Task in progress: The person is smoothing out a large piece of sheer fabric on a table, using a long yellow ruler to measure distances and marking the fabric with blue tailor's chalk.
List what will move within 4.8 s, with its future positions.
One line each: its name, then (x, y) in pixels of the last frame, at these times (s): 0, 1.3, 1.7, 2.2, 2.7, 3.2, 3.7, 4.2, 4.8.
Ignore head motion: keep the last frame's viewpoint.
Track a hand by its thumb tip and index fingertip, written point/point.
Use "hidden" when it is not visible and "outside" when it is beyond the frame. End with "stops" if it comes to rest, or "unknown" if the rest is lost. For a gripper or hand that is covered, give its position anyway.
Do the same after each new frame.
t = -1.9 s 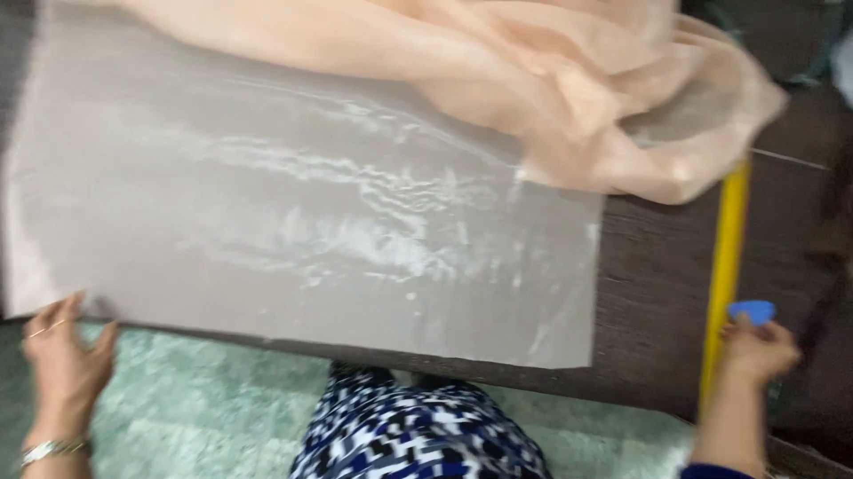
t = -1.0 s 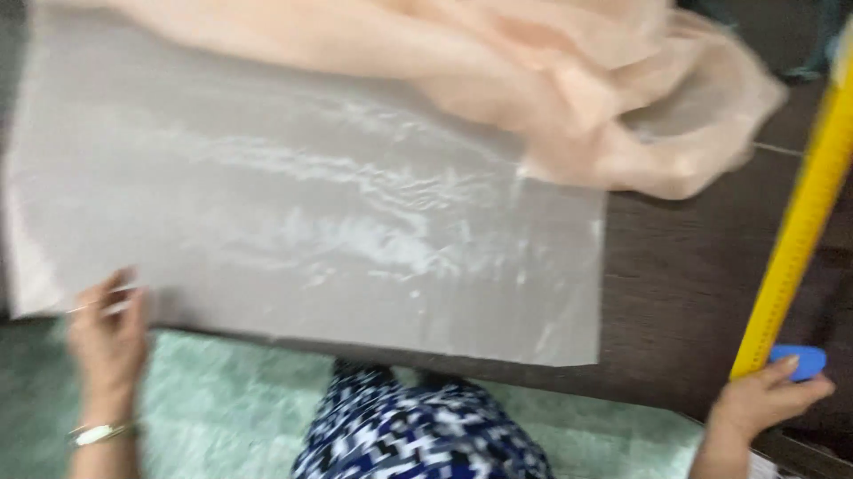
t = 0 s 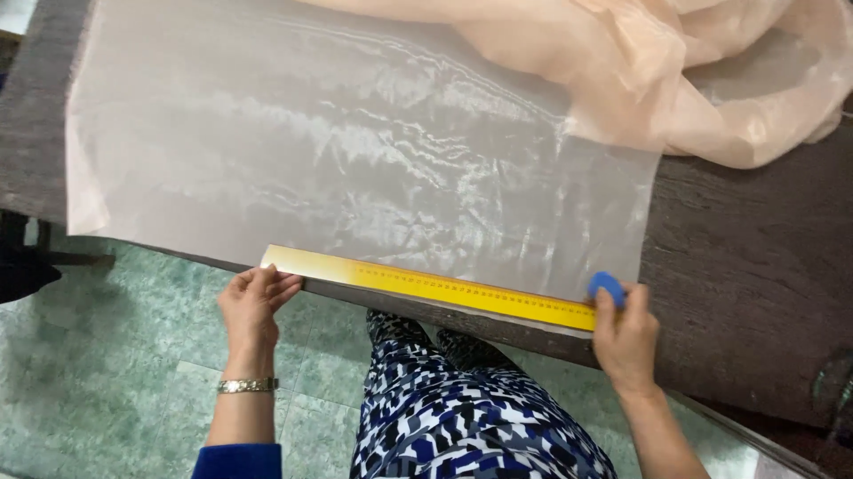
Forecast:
long yellow ruler: (450, 291) (381, 219) (349, 151) (313, 178) (204, 171) (79, 29) (161, 12) outside (171, 12)
blue tailor's chalk: (606, 289) (485, 240) (403, 226) (349, 285) (213, 316) (71, 235) (268, 188) (413, 51) (338, 124)
sheer peach fabric: (400, 113) (412, 98) (382, 86) (387, 101) (356, 103) (356, 103) (356, 103) (382, 94) (347, 117)
left hand: (269, 266)/(267, 272) (102, 200)/(108, 205) (74, 127)/(62, 136) (43, 134)/(47, 135) (103, 223)/(124, 209) outside (68, 12)/outside outside (67, 24)/outside
right hand: (596, 291)/(604, 293) (481, 247)/(482, 252) (402, 226)/(406, 238) (347, 286)/(349, 295) (209, 318)/(215, 322) (58, 238)/(76, 239) (261, 188)/(269, 202) (411, 53)/(420, 64) (334, 122)/(341, 135)

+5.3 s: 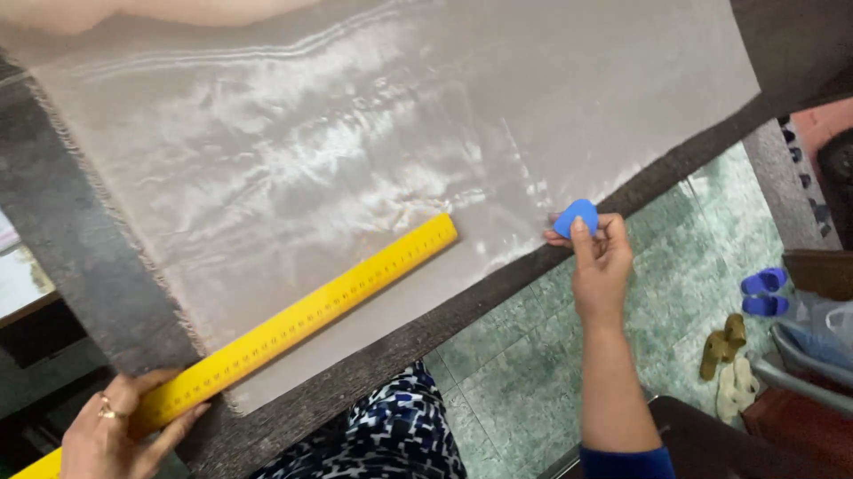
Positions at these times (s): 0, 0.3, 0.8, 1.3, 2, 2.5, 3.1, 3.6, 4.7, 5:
long yellow ruler: (253, 349) (281, 351) (310, 343) (312, 345) (308, 349) (300, 353) (304, 365) (303, 365) (285, 376) (265, 396)
blue tailor's chalk: (577, 220) (552, 266) (502, 297) (500, 289) (502, 279) (499, 284) (519, 280) (516, 285) (540, 267) (537, 265)
left hand: (197, 410)/(173, 372) (225, 404)/(205, 364) (238, 403)/(226, 353) (248, 399)/(232, 354) (133, 431)/(122, 412) (178, 430)/(164, 402) (182, 440)/(177, 413) (180, 438)/(179, 414) (192, 431)/(183, 405) (377, 345)/(383, 324)
right hand: (575, 223)/(577, 229) (552, 270)/(556, 272) (500, 304)/(503, 303) (497, 296)/(501, 296) (501, 286)/(513, 289) (499, 285)/(511, 292) (519, 281)/(531, 288) (516, 285)/(528, 291) (543, 272)/(553, 275) (547, 270)/(543, 271)

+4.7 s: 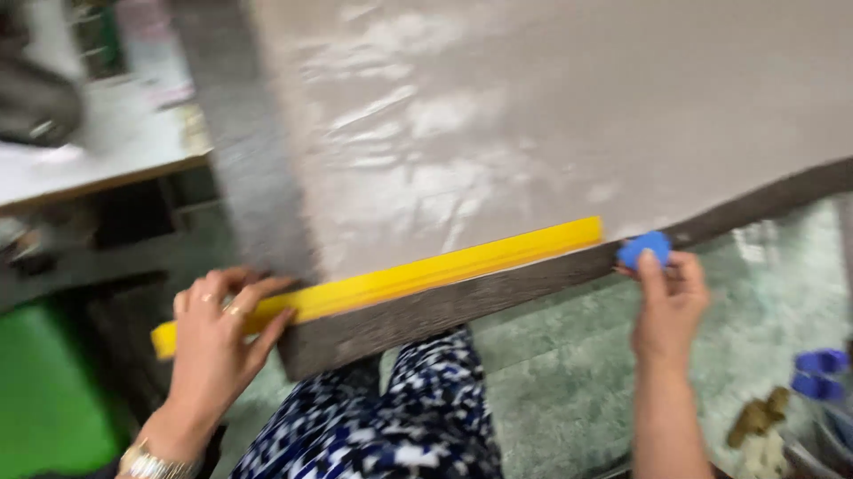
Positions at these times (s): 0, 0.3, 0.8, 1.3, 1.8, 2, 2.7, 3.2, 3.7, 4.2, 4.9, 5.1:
long yellow ruler: (386, 285) (373, 294) (402, 285) (393, 288) (384, 290) (384, 293) (406, 293) (403, 291) (387, 180) (356, 110) (349, 75) (352, 80)
blue tailor's chalk: (645, 251) (648, 245) (655, 241) (622, 227) (614, 221) (617, 247) (632, 278) (605, 251) (628, 250) (623, 245) (611, 219) (601, 204)
left hand: (298, 310)/(296, 282) (481, 277)/(489, 260) (558, 256)/(578, 241) (561, 257)/(585, 238) (565, 261)/(584, 239) (565, 261)/(586, 240) (276, 286)/(266, 274) (263, 319)/(242, 345) (256, 260)/(218, 272) (227, 164)/(194, 165) (222, 120)/(186, 107) (226, 120)/(191, 106)
right hand: (648, 256)/(658, 262) (660, 252)/(653, 252) (661, 247)/(661, 244) (622, 235)/(626, 235) (616, 230)/(622, 230) (615, 261)/(626, 258) (626, 286)/(637, 287) (605, 258)/(617, 266) (628, 255)/(636, 259) (624, 253)/(628, 254) (613, 225)/(619, 229) (603, 209)/(608, 217)

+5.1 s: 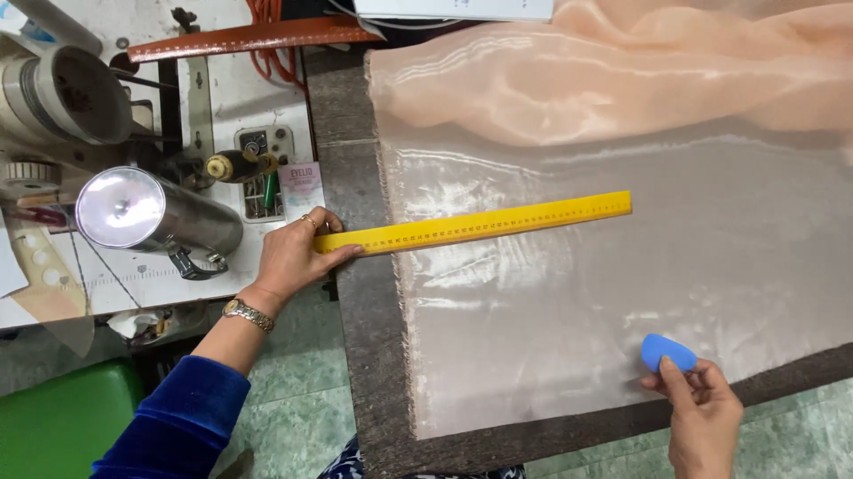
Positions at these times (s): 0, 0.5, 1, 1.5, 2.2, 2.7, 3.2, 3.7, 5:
long yellow ruler: (460, 228) (455, 209) (456, 203) (454, 203) (459, 202) (505, 193) (569, 184) (567, 187) (460, 246)
blue tailor's chalk: (666, 354) (648, 327) (641, 322) (637, 318) (641, 309) (661, 205) (650, 194) (652, 188) (566, 419)
left hand: (360, 252)/(333, 236) (357, 243)/(328, 233) (355, 243)/(325, 233) (354, 243)/(325, 233) (354, 248)/(334, 221) (563, 228)/(576, 214) (597, 221)/(625, 202) (599, 221)/(627, 201) (379, 258)/(368, 248)
right hand: (669, 360)/(674, 367) (652, 334)/(658, 343) (644, 329)/(648, 333) (638, 325)/(643, 329) (643, 317)/(652, 321) (658, 219)/(667, 216) (639, 207)/(647, 207) (642, 203)/(648, 201) (554, 426)/(558, 431)

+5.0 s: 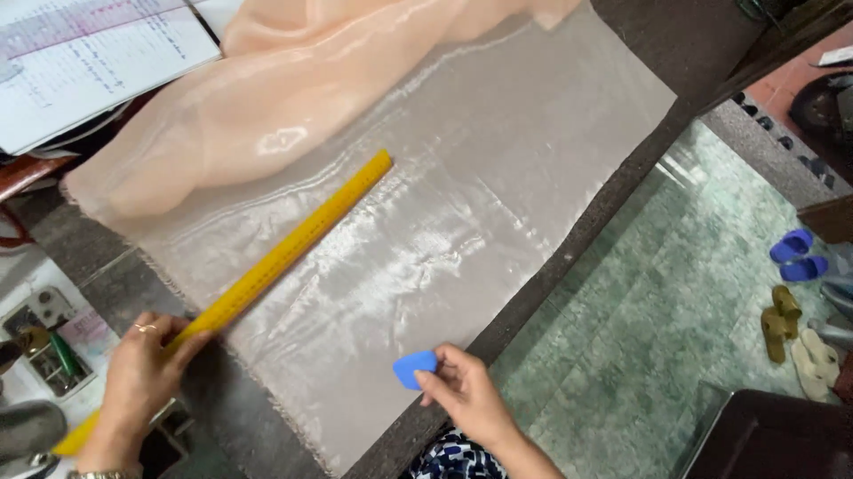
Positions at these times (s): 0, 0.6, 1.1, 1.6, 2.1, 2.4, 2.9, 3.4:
long yellow ruler: (247, 289) (182, 271) (32, 115) (33, 24) outside stops
blue tailor's chalk: (416, 367) (405, 341) (397, 323) (402, 406) (313, 344) (214, 314) (76, 221) (65, 214)
sheer peach fabric: (380, 160) (380, 160) (380, 160) (380, 160) (380, 160) (380, 160) (380, 160) (387, 141)
left hand: (209, 340)/(196, 338) (252, 372)/(201, 353) (111, 182)/(67, 135) (49, 59)/(26, 40) (273, 323)/(280, 315) (200, 313)/(210, 317) (67, 220)/(64, 240) (153, 234)/(151, 230)

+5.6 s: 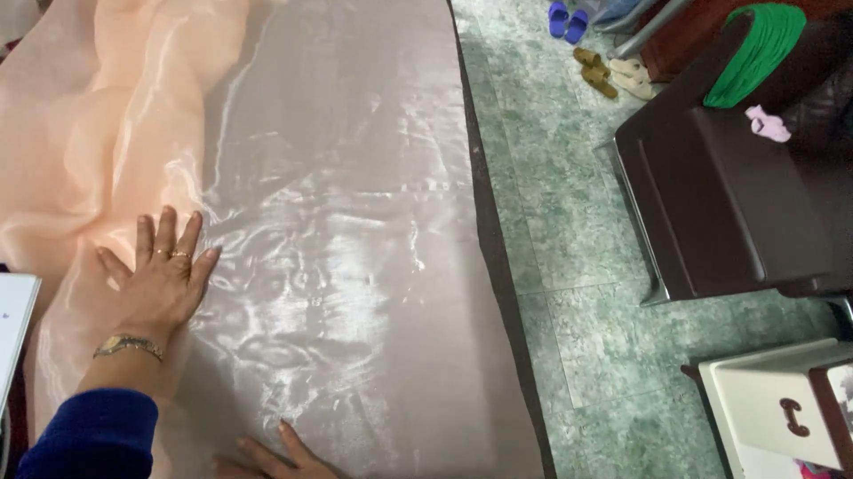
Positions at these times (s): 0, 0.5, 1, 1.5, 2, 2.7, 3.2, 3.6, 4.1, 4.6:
sheer peach fabric: (260, 206) (270, 273) (282, 320) (296, 370) (333, 406) (370, 393) (371, 396) (371, 391) (361, 382) (360, 381)
left hand: (213, 248)/(199, 214) (246, 318)/(232, 272) (262, 334)/(242, 292) outside outside outside/(502, 444) outside/(481, 462) outside/(495, 451) (488, 448)/(489, 454) (482, 444)/(485, 455)
right hand: outside/(217, 473) (436, 313)/(430, 273) (454, 300)/(453, 264) (537, 432)/(531, 424) (553, 475)/(543, 470) (529, 448)/(524, 447) outside/(525, 474) (523, 459)/(518, 453) (515, 420)/(494, 416) (508, 426)/(499, 429)

